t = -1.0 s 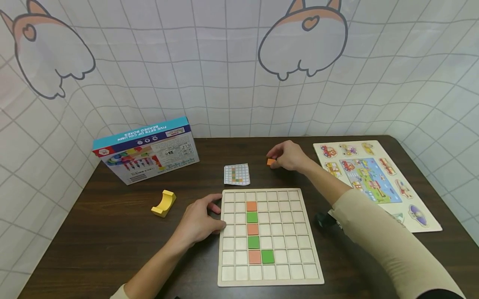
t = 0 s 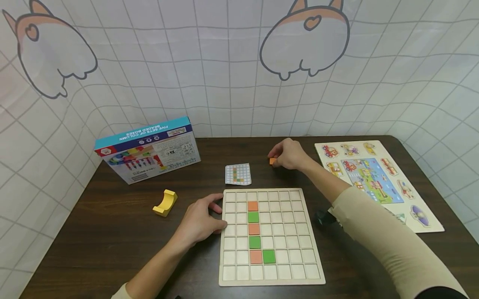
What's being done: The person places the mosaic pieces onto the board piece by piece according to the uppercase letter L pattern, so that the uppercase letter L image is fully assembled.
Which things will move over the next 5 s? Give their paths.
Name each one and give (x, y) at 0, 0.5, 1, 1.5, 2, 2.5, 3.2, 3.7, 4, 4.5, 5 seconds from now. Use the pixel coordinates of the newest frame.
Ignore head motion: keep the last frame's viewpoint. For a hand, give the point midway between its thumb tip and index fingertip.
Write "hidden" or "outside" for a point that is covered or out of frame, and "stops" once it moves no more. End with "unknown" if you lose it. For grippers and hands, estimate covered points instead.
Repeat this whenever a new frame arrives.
orange square mosaic tile: (273, 161) (274, 161) (276, 162) (278, 163) (280, 165) (281, 167) (282, 169) (282, 170) (281, 173) (283, 178) (283, 181)
right hand: (270, 161) (271, 161) (273, 162) (274, 164) (276, 165) (277, 166) (278, 169) (278, 170) (278, 172) (279, 177) (280, 180)

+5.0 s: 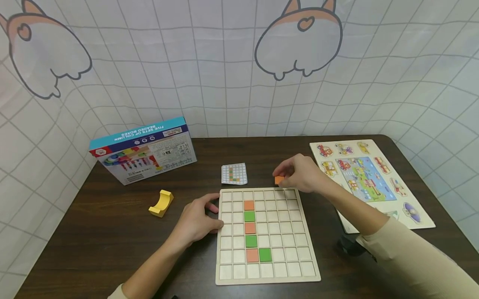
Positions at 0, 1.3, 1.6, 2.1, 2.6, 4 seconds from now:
orange square mosaic tile: (278, 180) (280, 201) (279, 208) (278, 219) (278, 231) (279, 254)
right hand: (276, 179) (275, 201) (275, 207) (275, 217) (276, 229) (277, 253)

